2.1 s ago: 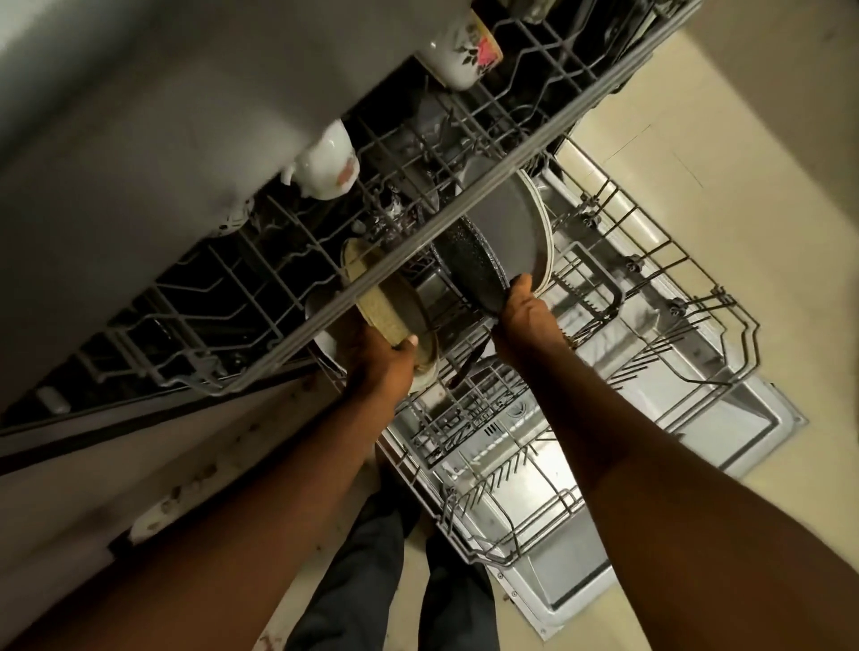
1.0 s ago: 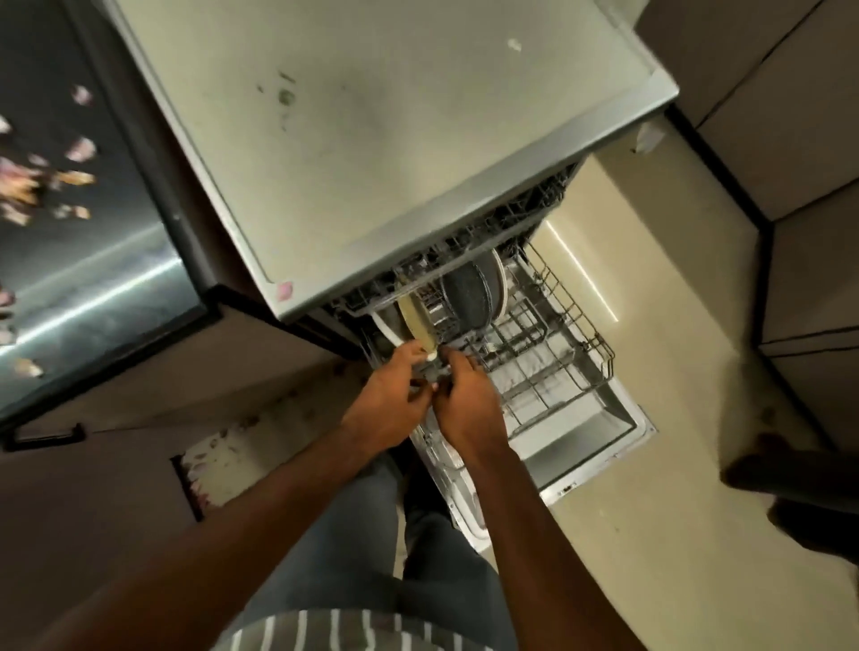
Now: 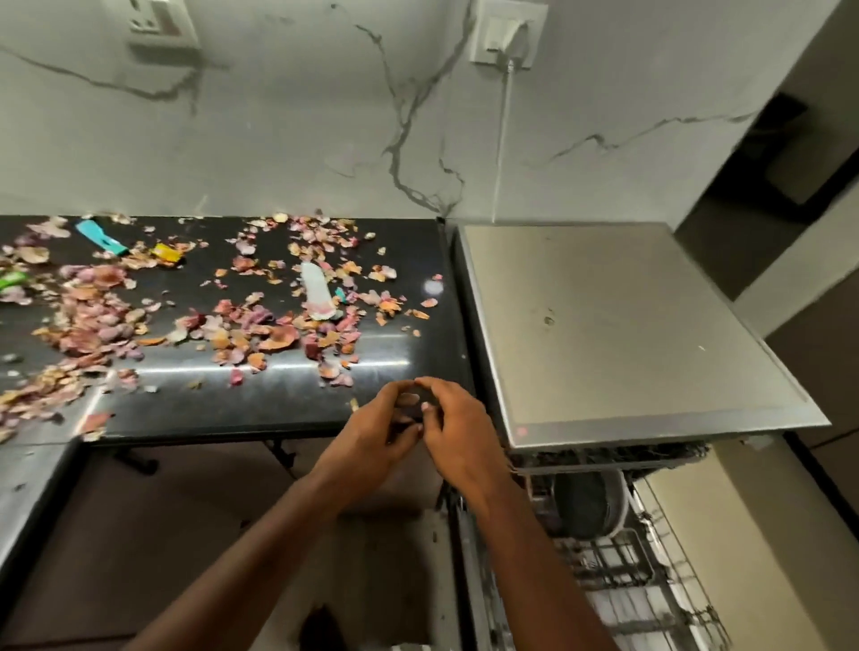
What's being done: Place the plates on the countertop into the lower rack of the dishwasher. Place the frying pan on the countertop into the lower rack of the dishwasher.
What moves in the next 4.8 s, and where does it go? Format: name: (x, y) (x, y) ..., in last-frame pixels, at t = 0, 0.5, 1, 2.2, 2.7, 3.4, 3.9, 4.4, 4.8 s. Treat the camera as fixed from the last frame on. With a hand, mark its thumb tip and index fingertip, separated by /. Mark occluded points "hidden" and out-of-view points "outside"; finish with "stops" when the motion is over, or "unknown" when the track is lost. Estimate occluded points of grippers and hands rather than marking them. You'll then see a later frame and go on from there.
black and teal frying pan: hidden outside outside outside outside (196, 302) (377, 343) (540, 372) (689, 466)
left hand: (417, 427)/(420, 387) (232, 414)/(222, 375) (119, 441)/(99, 409) outside outside (166, 403)/(163, 399) (312, 443)/(321, 451) (474, 511)/(489, 503) (638, 646)/(619, 627)
right hand: (428, 406)/(417, 382) (249, 398)/(228, 377) (138, 427)/(98, 415) (112, 407)/(80, 396) (113, 405)/(83, 395) (223, 339)/(212, 375) (359, 392)/(352, 405) (501, 438)/(489, 442) (622, 527)/(599, 531)

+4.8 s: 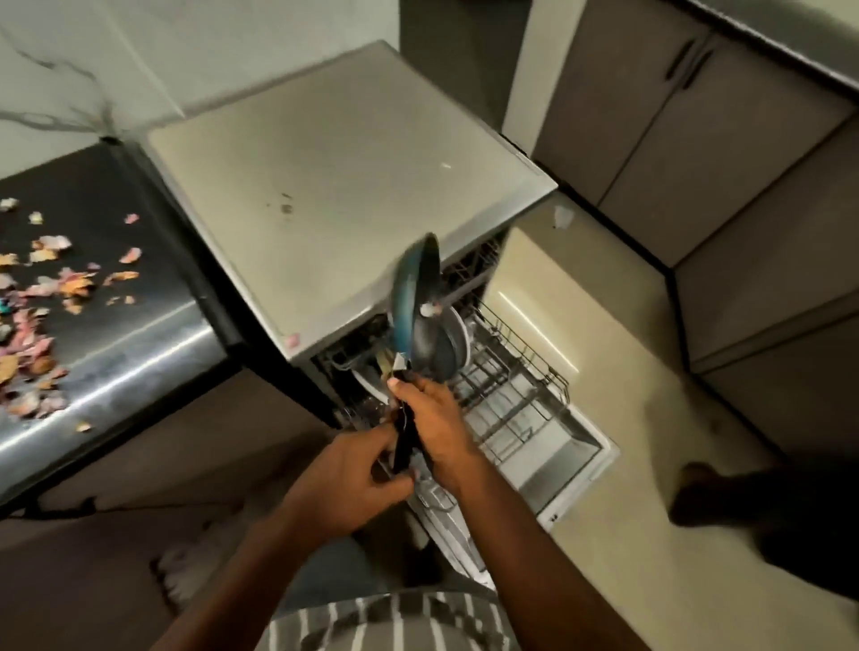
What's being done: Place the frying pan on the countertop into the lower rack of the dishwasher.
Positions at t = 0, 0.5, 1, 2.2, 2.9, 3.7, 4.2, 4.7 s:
black and teal frying pan: (416, 295) (511, 388) (524, 388) (533, 397) (505, 400) (489, 411) (489, 411) hidden
lower wire dishwasher rack: (476, 396) (476, 396) (476, 396) (476, 396) (476, 396) (463, 394) (423, 351) (398, 352)
left hand: (414, 475)/(398, 469) (475, 502)/(459, 492) (472, 448)/(480, 435) (457, 453)/(464, 444) (448, 455)/(451, 443) (453, 454)/(459, 442) (425, 433)/(428, 424) (421, 437)/(416, 439)
right hand: (389, 381)/(380, 394) (500, 419)/(460, 438) (473, 424)/(465, 433) (487, 433)/(477, 436) (458, 435)/(453, 441) (497, 434)/(502, 438) (436, 366)/(437, 370) (427, 380)/(424, 384)

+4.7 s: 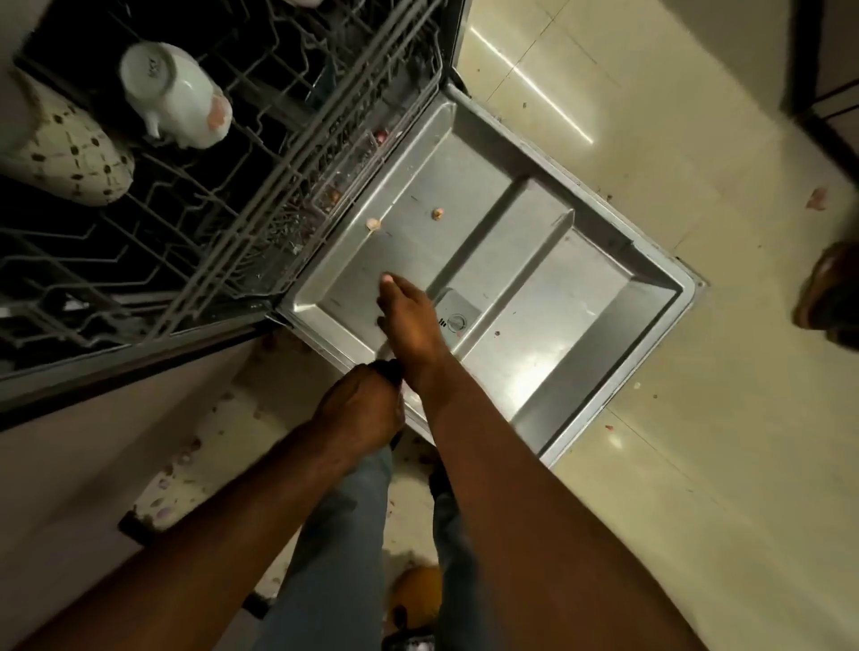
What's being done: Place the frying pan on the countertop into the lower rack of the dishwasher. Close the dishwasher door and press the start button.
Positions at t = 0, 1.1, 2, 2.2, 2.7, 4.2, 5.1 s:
steel dishwasher door: (494, 275) (494, 275) (494, 275) (482, 300) (489, 300) (505, 284) (407, 191)
left hand: (394, 387)/(387, 384) (526, 562)/(500, 528) (622, 454)/(593, 444) (637, 437)/(602, 425) (630, 399)/(601, 387) (703, 415)/(558, 355) unknown
right hand: (379, 278)/(376, 278) (528, 472)/(523, 480) (630, 365)/(621, 375) (634, 360)/(634, 369) (615, 360)/(613, 382) (797, 311)/(729, 325) unknown

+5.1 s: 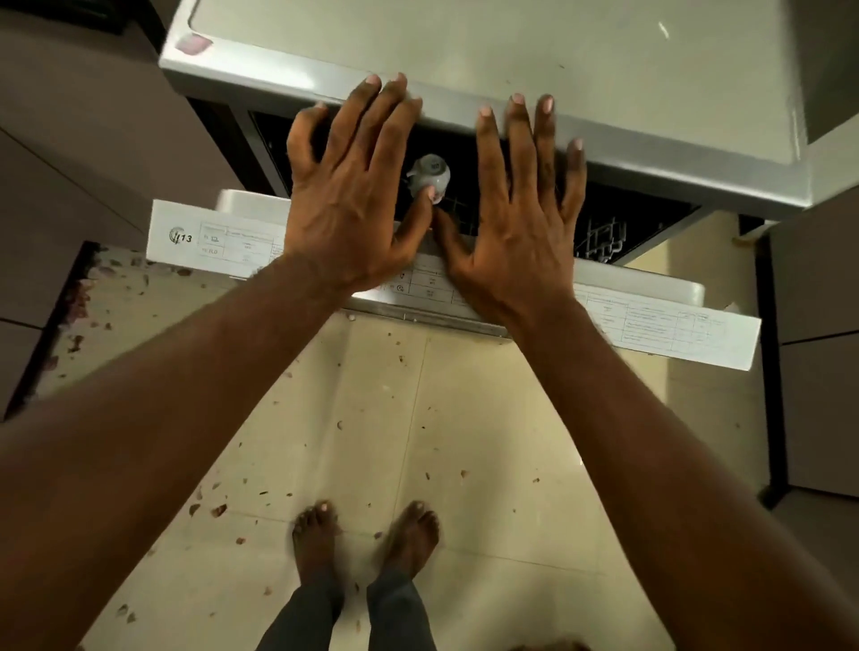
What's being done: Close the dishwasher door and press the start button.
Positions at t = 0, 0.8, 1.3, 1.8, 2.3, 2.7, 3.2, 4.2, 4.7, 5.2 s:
steel dishwasher door: (450, 295) (457, 253) (451, 253) (439, 257) (433, 251) (416, 241) stops
left hand: (424, 185)/(400, 97) (467, 90)/(413, 73) (447, 100)/(421, 84) (430, 184)/(425, 79) (404, 173)/(425, 75) (405, 167)/(432, 76) (396, 146)/(427, 72) (290, 106)/outside (245, 117)/outside (253, 124)/outside
right hand: (437, 199)/(499, 114) (485, 78)/(512, 95) (475, 97)/(505, 104) (445, 186)/(498, 99) (452, 178)/(493, 103) (451, 171)/(491, 101) (459, 163)/(494, 91) (462, 166)/(488, 84) (446, 198)/(475, 30) (440, 193)/(475, 34)

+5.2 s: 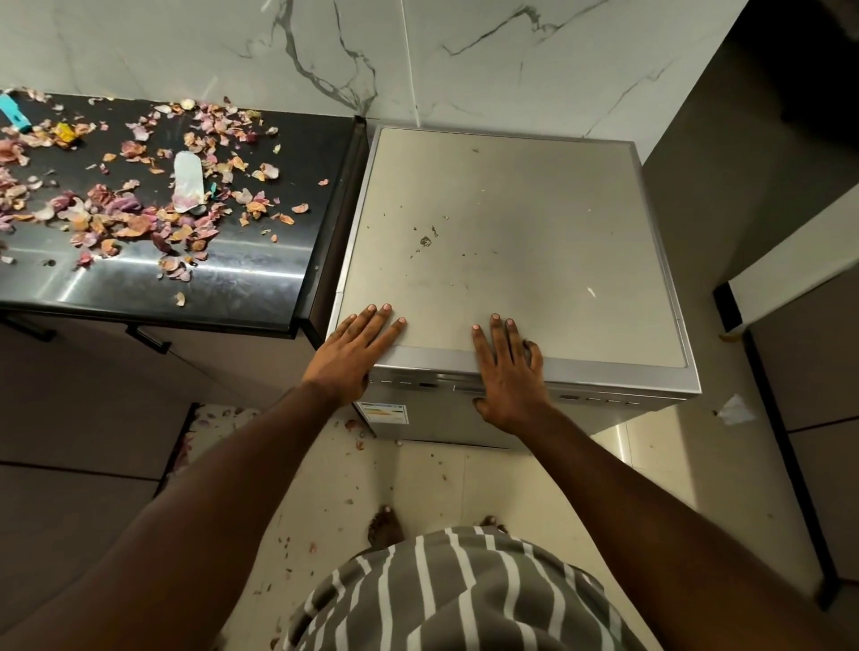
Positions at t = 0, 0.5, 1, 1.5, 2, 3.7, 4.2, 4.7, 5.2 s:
left hand: (363, 375)/(394, 315) (364, 374)/(394, 314) (378, 383)/(394, 314) (404, 391)/(398, 313) (422, 326)/(414, 281) (399, 16)/outside (404, 48)/(393, 25) (409, 289)/(425, 239) (377, 350)/(420, 273)
right hand: (474, 402)/(484, 325) (471, 402)/(483, 325) (467, 402)/(483, 324) (452, 396)/(479, 321) (437, 327)/(463, 294) unknown

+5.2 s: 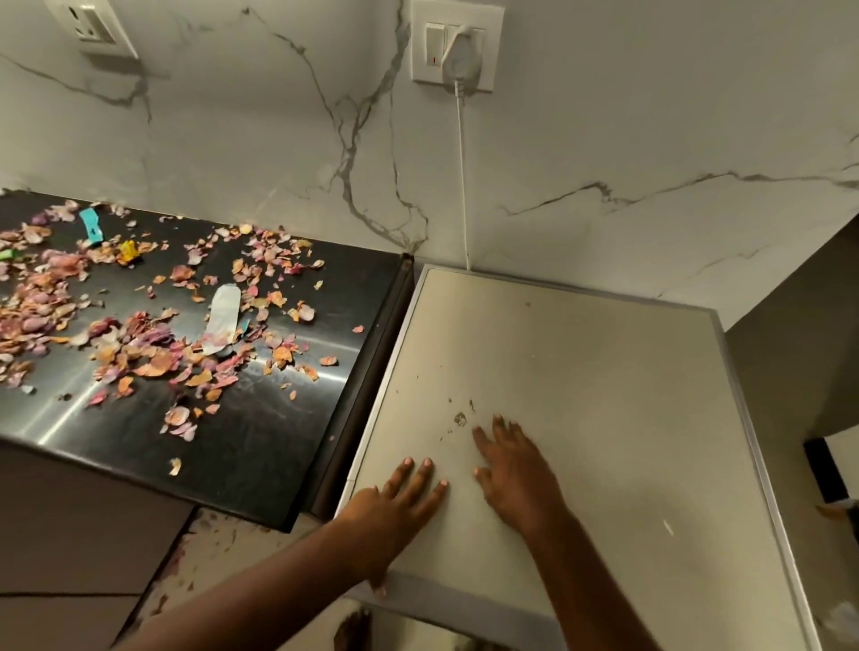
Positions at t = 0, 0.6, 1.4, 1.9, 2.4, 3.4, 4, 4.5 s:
left hand: (382, 579)/(448, 476) (400, 546)/(454, 467) (374, 614)/(412, 527) (357, 587)/(400, 541) (348, 584)/(399, 533) (407, 612)/(409, 530) stops
right hand: (475, 458)/(478, 414) (460, 517)/(464, 457) outside/(521, 565) outside/(523, 569) outside/(522, 568) outside/(522, 570) stops

